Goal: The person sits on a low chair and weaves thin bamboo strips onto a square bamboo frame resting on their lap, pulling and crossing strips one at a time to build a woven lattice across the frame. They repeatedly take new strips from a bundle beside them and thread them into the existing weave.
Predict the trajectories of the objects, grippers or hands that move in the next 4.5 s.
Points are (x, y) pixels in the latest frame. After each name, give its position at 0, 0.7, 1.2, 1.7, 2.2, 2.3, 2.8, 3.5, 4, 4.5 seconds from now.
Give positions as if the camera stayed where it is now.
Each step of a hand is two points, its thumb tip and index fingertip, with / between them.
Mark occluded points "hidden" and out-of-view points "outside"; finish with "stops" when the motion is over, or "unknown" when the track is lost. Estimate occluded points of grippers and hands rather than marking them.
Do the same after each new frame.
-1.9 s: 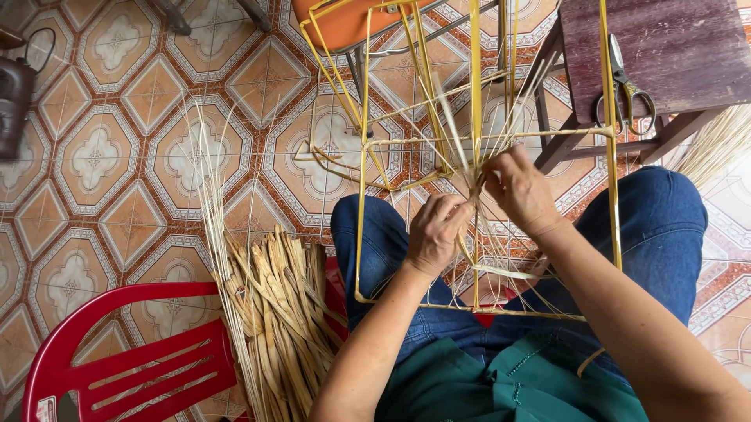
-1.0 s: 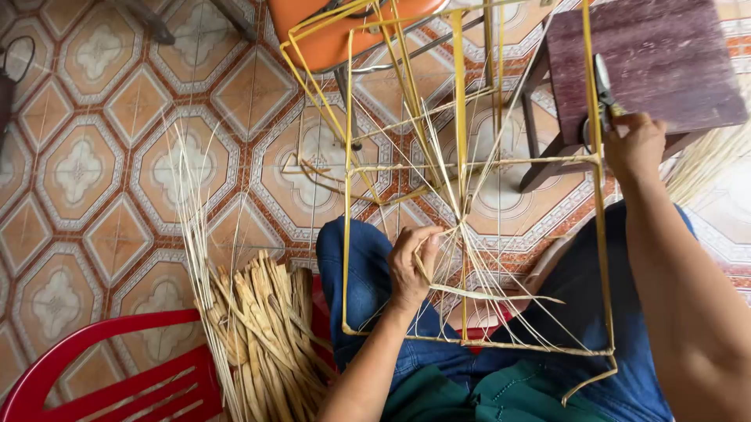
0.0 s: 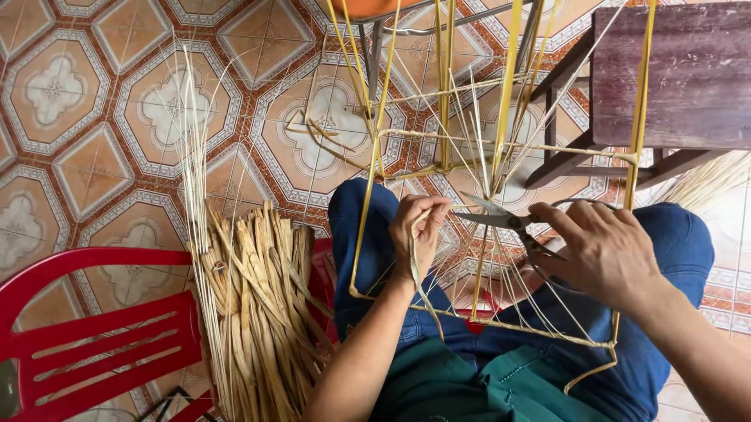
yellow frame with radiating reeds: (502, 147) (490, 148) (487, 150) (503, 154) (565, 150) (597, 159) outside outside outside outside
metal scissors with olive handles: (514, 222) (717, 100) (650, 103) (634, 103) stops
short flat straw strip: (418, 275) (405, 275) (414, 266) (423, 265) (241, 183) hidden hidden hidden hidden hidden
left hand: (444, 205)/(443, 199) (419, 200)/(427, 192) (430, 203)/(425, 185) (440, 207)/(439, 190) (249, 176)/(236, 168) (257, 188)/(239, 179) (440, 238)/(455, 219) (497, 224)/(514, 209) (510, 205)/(515, 187) (471, 182)/(468, 167)
right hand: (535, 261)/(538, 203) (691, 132)/(707, 116) (657, 116)/(672, 105) (518, 149)/(500, 145) (585, 148)/(576, 143) (621, 153)/(614, 146) outside outside/(738, 318) outside outside

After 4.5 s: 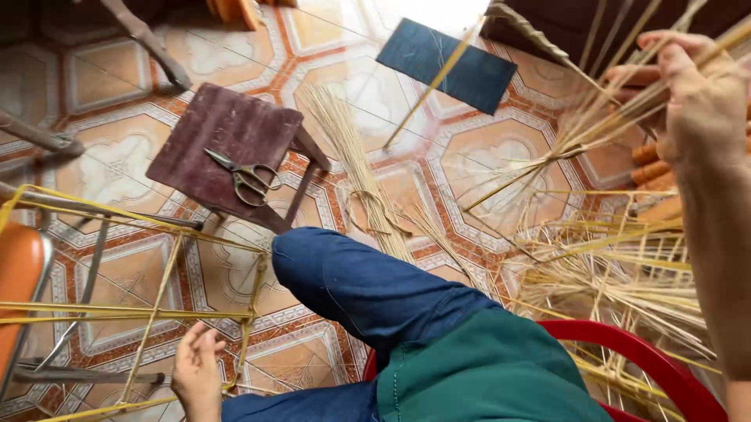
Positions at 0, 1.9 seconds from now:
bare yellow frame: (135, 314) (109, 295)
left hand: (205, 336)/(199, 325) (62, 277)/(43, 276)
right hand: (669, 52)/(644, 47) (498, 176)/(486, 161)

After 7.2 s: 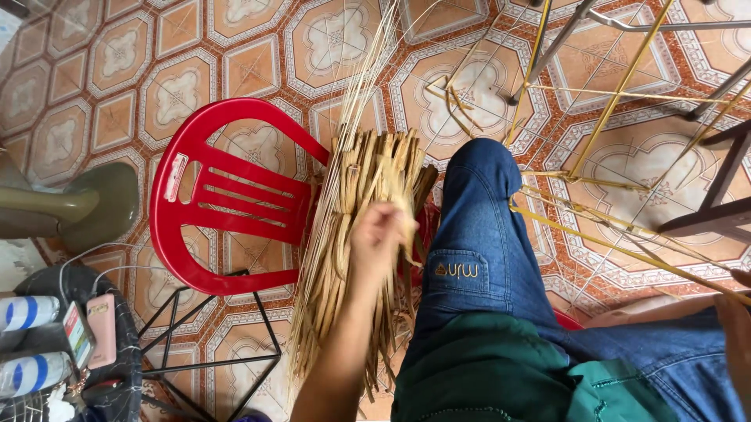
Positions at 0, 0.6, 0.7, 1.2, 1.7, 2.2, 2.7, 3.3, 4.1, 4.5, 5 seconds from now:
bare yellow frame: (628, 240) (654, 261) (654, 261) (646, 254) (645, 254) (623, 249) (645, 263) (654, 259) (655, 253) (650, 253) (640, 267)
long flat straw strip: (401, 217) (662, 378) outside (517, 231) (509, 233) (496, 244) (556, 242) (522, 235) (590, 129) (526, 192) (558, 193)
left hand: (400, 216)/(403, 211) (515, 265)/(517, 253) (481, 244)/(482, 233) (474, 211)/(476, 198) (471, 205)/(480, 209) (485, 219)/(481, 206) (501, 225)/(499, 203) (509, 216)/(508, 210) (512, 200)/(510, 205) (521, 195)/(519, 202) (525, 247)/(527, 250)
right hand: (721, 296)/(729, 289) outside (745, 390)/(714, 356) (519, 249)/(511, 252) (510, 236)/(505, 242) (502, 279)/(503, 265) (556, 203)/(531, 202) (516, 259)/(530, 225) (617, 182)/(599, 179) (550, 218)/(549, 206) (534, 238)/(535, 240)

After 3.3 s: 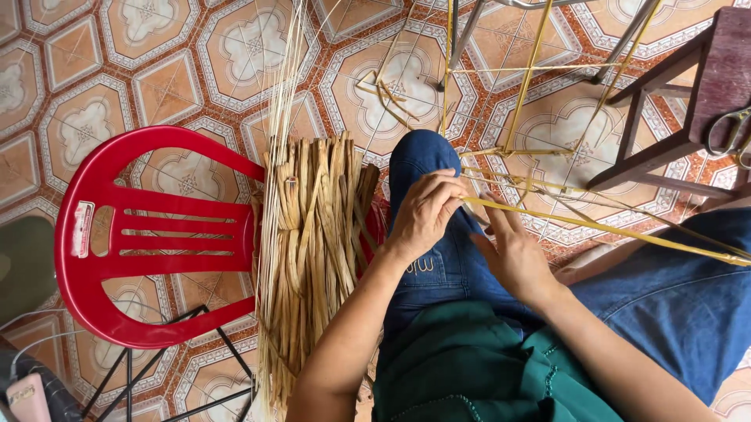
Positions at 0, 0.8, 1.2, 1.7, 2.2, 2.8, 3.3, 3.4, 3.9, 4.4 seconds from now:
bare yellow frame: (598, 217) (599, 211) (594, 212) (588, 226) (593, 225) (591, 230) (585, 229) (585, 229) (596, 221) (609, 208)
long flat straw strip: (479, 213) (525, 102) (476, 171) (506, 168) (498, 173) (508, 168) (501, 163) (502, 163) (545, 153) (592, 176)
thin pale reed: hidden hidden hidden hidden hidden (285, 221) (213, 208) (152, 201) (473, 136) (490, 176)
left hand: (463, 197)/(461, 191) (464, 181)/(464, 186) (472, 175)/(471, 182) (483, 224)/(485, 227) (472, 208)/(465, 221) (281, 245)/(281, 245) (197, 226)/(201, 218) (160, 219)/(163, 213) (436, 150)/(443, 138) (438, 193)/(448, 184)
right hand: (476, 238)/(485, 202) (556, 150)/(539, 149) (502, 193)/(499, 182) (490, 215)/(492, 216) (486, 193)/(487, 204) (493, 189)/(493, 201) (488, 189)/(484, 197) (489, 186)/(486, 194) (519, 178)/(522, 172) (528, 204)/(525, 194)

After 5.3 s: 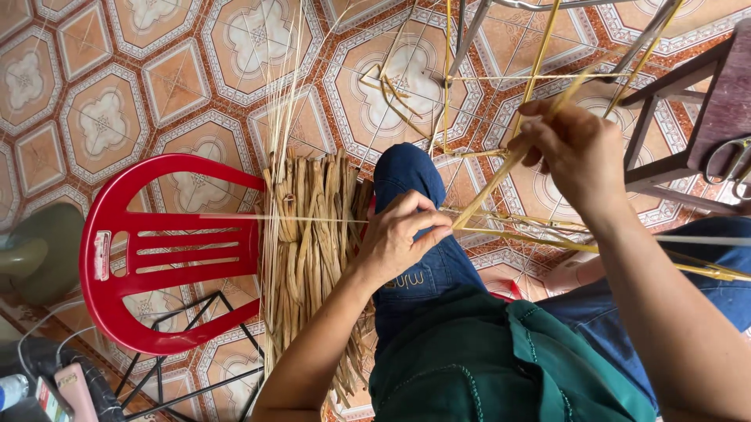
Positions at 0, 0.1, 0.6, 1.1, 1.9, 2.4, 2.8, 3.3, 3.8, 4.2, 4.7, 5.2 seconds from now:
long flat straw strip: (516, 155) (515, 146) (466, 219) (460, 222) (512, 165) (476, 238) (469, 253) (544, 157) (474, 259) (477, 265) (523, 279) (509, 213)
thin pale reed: (446, 226) (447, 226) (448, 224) (445, 225) (450, 224) (454, 225) (452, 225) (456, 214) (458, 229) (484, 236) (450, 200) (460, 208)
left hand: (450, 235)/(447, 223) (452, 231)/(447, 221) (446, 226)/(446, 220) (444, 227)/(443, 220) (451, 238)/(446, 225) (454, 231)/(449, 221) (444, 231)/(453, 217) (461, 218)/(453, 212) (451, 216)/(446, 231) (512, 240)/(504, 239) (457, 197)/(457, 203) (477, 228)/(464, 211)
right hand: (528, 121)/(524, 112) (525, 111)/(522, 107) (476, 209)/(465, 207) (461, 221)/(463, 219) (468, 201)/(470, 206) (485, 256)/(485, 241) (480, 275)/(480, 275) (591, 236)/(546, 242) (473, 270)/(467, 273) (479, 276)/(467, 283) (516, 253)/(495, 273) (520, 294)/(509, 269)

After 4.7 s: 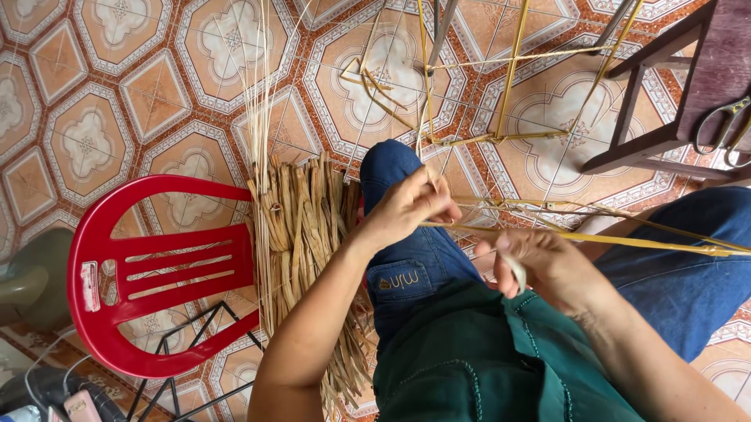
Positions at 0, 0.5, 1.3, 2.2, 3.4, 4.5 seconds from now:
bare yellow frame: (581, 225) (589, 228) (593, 226) (596, 231) (593, 231) (576, 241)
long flat straw strip: (514, 267) (495, 201) (526, 244) (488, 218) (484, 179) (503, 165)
thin pale reed: (434, 193) (446, 201) (453, 206) (459, 209) (453, 192) (415, 233)
left hand: (440, 190)/(441, 196) (465, 219)/(450, 203) (473, 232)/(458, 211) (468, 218)/(464, 211) (473, 203)/(461, 200) (272, 255)/(274, 254)
right hand: (504, 242)/(486, 264) (512, 282)/(500, 257) (534, 217)/(508, 222) (479, 264)/(481, 226) (483, 213)/(482, 209) (493, 209)/(496, 208)

